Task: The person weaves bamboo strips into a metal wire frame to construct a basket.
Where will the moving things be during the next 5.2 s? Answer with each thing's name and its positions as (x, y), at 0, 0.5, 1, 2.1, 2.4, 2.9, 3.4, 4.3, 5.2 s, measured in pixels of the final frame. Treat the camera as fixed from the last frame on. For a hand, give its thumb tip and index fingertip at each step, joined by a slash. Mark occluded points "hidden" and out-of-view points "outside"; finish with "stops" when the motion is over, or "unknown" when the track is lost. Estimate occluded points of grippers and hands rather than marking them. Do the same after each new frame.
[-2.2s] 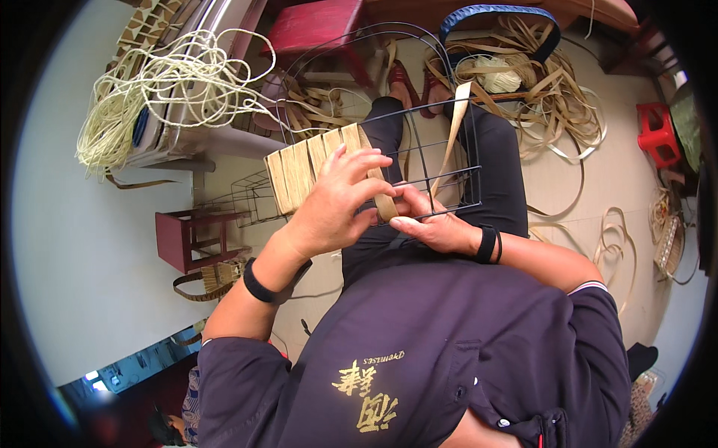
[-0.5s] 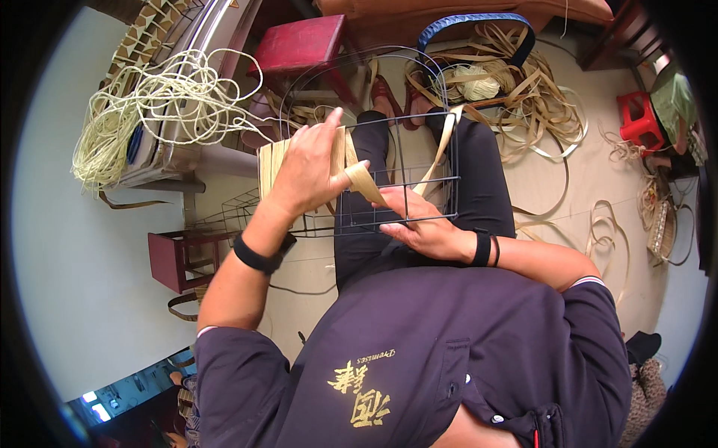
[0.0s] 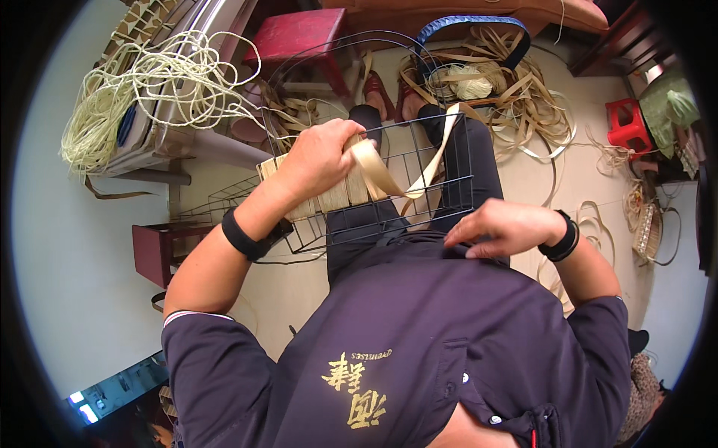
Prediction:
black wire basket frame, partly woven: (365, 168) (375, 173) (383, 155) (380, 158) (383, 163) (369, 155) (368, 156) (371, 155) (327, 135)
long flat tan bamboo strip: (379, 174) (425, 158) (404, 220) (412, 172) (407, 161) (398, 158) (396, 156) (398, 143) (548, 194)
left hand: (368, 147)/(359, 129) (388, 147)/(381, 148) (382, 197)/(411, 189) (411, 137)/(418, 135) (397, 125)/(407, 124) (386, 124)/(392, 131) (384, 124)/(383, 136) (383, 140)/(379, 142) (298, 97)/(300, 103)
right hand: (471, 258)/(449, 246) (442, 148)/(418, 153) (433, 218)/(399, 196) (409, 205)/(405, 202) (403, 194)/(400, 187) (396, 184)/(394, 184) (390, 123)/(394, 120) (387, 105)/(390, 115) (663, 331)/(669, 312)

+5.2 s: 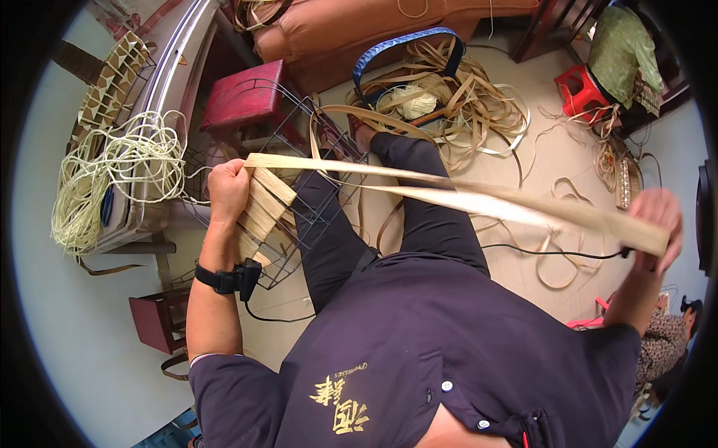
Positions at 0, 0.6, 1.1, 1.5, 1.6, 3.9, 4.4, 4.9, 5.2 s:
black wire basket frame, partly woven: (283, 190) (316, 195) (312, 191) (332, 190) (320, 196) (315, 192) (310, 189) (314, 192) (315, 193)
long flat tan bamboo strip: (482, 196) (435, 191) (398, 158) (433, 168) (428, 172) (417, 163) (433, 179) (423, 171) (416, 165)
left hand: (249, 162)/(252, 166) (289, 156)/(290, 162) (303, 160)/(303, 167) (305, 159)/(304, 162) (306, 158)/(304, 163) (291, 162)/(288, 172) stops
right hand: (655, 277)/(656, 257) (576, 171)/(572, 136) (563, 183)/(559, 188) (649, 191)/(654, 187) (581, 171)/(575, 159) (595, 193)/(596, 184) (530, 183)/(527, 187) (541, 186)/(530, 172) (392, 242)/(393, 255)

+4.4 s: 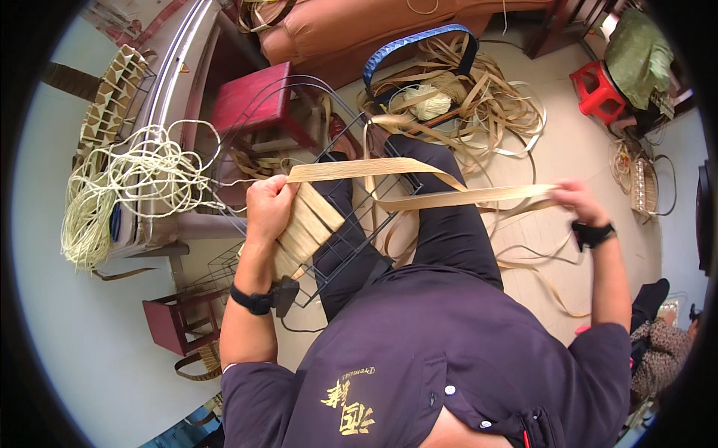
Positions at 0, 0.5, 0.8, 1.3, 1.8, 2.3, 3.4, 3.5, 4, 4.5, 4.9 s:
black wire basket frame, partly woven: (322, 202) (326, 205) (327, 205) (324, 214) (329, 208) (336, 202) (358, 201) (355, 198) (355, 207) stops
long flat tan bamboo strip: (449, 193) (439, 183) (430, 178) (464, 244) (426, 201) (411, 168) (375, 115) (374, 112) (391, 126) (413, 142) (412, 146)
left hand: (295, 178)/(294, 186) (299, 179)/(301, 183) (299, 178)/(297, 185) (289, 188)/(296, 194) (299, 177)/(302, 185) (310, 179)/(311, 184) (335, 156)/(340, 170) (332, 158)/(339, 171) (335, 175)/(337, 189) (330, 175)/(327, 173) (376, 245)/(381, 232)
right hand: (551, 194)/(548, 199) (563, 197)/(552, 182) (400, 264)/(402, 275) (687, 274)/(689, 278) (445, 256)/(442, 257) (458, 187)/(455, 146) (400, 213)/(382, 179) (376, 192)/(365, 153) (341, 177)/(339, 171) (388, 241)/(376, 241) (393, 244)/(383, 243)

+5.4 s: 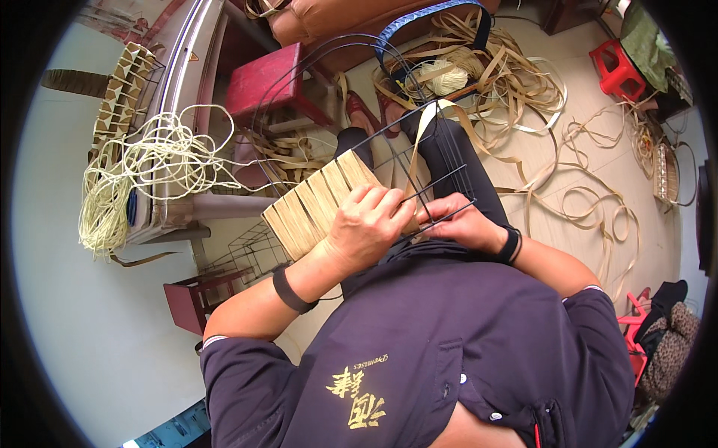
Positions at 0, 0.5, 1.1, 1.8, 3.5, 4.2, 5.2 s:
black wire basket frame, partly woven: (365, 183) (366, 179) (362, 197) (349, 190) (334, 155) (344, 154) (345, 152)
long flat tan bamboo strip: (426, 118) (415, 220) (373, 201) (464, 191) (426, 184) (441, 146) (464, 183)
left hand: (398, 218)/(407, 202) (395, 215)/(410, 202) (364, 169)/(356, 175) (334, 154)/(336, 154) (313, 116)/(315, 122) (322, 115)/(324, 120) (329, 111)/(326, 120)
right hand: (424, 234)/(414, 227) (390, 141)/(377, 137) (396, 177)/(376, 169) (599, 295)/(571, 279) (607, 152)/(605, 137) (495, 194)/(487, 164) (657, 199)/(662, 194)

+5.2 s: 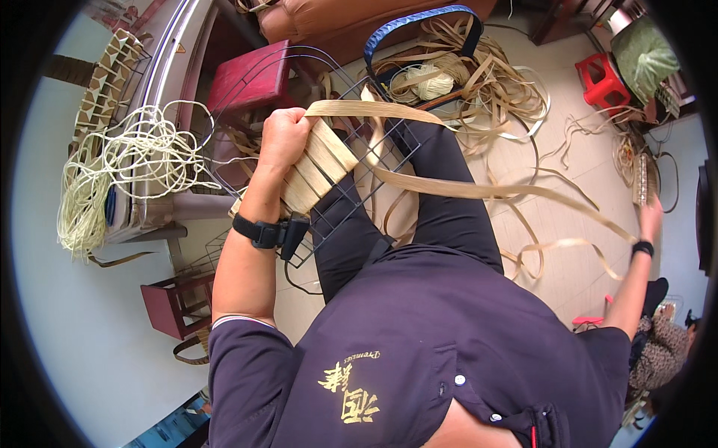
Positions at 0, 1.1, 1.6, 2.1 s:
black wire basket frame, partly woven: (332, 155) (317, 159) (314, 162) (309, 168)
long flat tan bamboo strip: (449, 188) (437, 212) (469, 170) (439, 225)
left hand: (317, 114)/(315, 123) (290, 117)/(291, 131) (280, 119)/(286, 129) (278, 121)/(283, 132)
right hand: (647, 208)/(652, 203) (556, 161)/(545, 139) (593, 191)/(587, 192) (604, 184)/(603, 170)

